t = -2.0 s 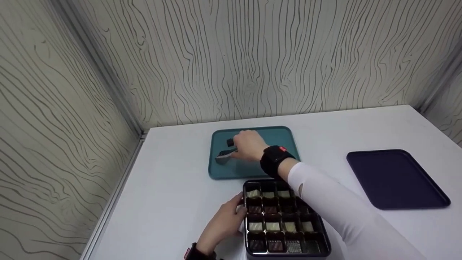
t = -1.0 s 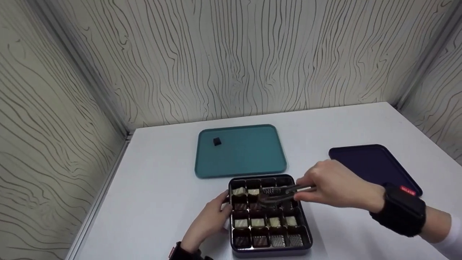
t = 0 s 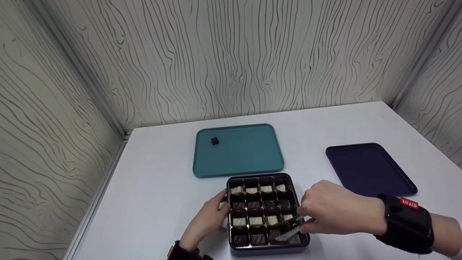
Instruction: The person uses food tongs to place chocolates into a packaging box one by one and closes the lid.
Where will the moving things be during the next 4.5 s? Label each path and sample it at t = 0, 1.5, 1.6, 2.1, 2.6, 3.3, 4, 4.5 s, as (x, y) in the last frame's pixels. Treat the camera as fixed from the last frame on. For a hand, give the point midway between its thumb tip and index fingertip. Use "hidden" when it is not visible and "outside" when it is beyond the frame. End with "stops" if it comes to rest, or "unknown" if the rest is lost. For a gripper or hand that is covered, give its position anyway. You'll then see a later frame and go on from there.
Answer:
metal food tongs: (296, 227) (289, 219) (291, 210) (265, 150) (227, 136) (219, 139) (235, 134) (290, 170)
dark chocolate piece: (214, 141) (214, 141) (214, 141) (214, 141) (214, 141) (213, 140) (221, 134) (264, 172)
right hand: (313, 233) (307, 220) (306, 212) (279, 162) (239, 144) (228, 145) (247, 142) (299, 183)

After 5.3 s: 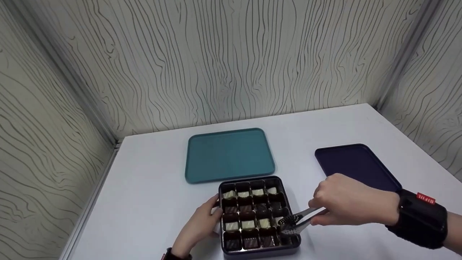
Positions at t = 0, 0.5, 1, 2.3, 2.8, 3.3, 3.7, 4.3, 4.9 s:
metal food tongs: (309, 214) (302, 219) (293, 230) (292, 161) (292, 153) (294, 157) (289, 159) (289, 163) (282, 157)
dark chocolate piece: (284, 227) (287, 235) (286, 239) stops
right hand: (323, 225) (317, 226) (306, 231) (302, 176) (301, 162) (299, 167) (299, 178) (300, 187) (313, 169)

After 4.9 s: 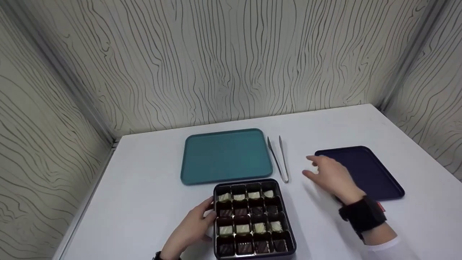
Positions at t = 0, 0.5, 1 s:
dark purple box lid: (359, 172) (358, 174) (345, 176)
right hand: (312, 172) (384, 177) (385, 187)

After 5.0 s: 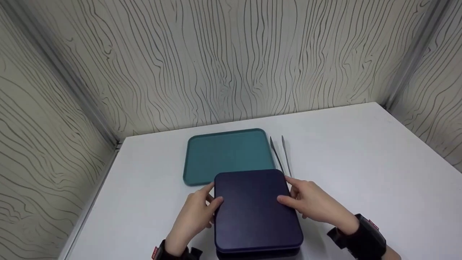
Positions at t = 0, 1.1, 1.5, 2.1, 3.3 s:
left hand: (227, 196) (228, 208) (237, 208) (237, 206) (235, 192)
right hand: (285, 193) (282, 201) (270, 210) (267, 214) (263, 189)

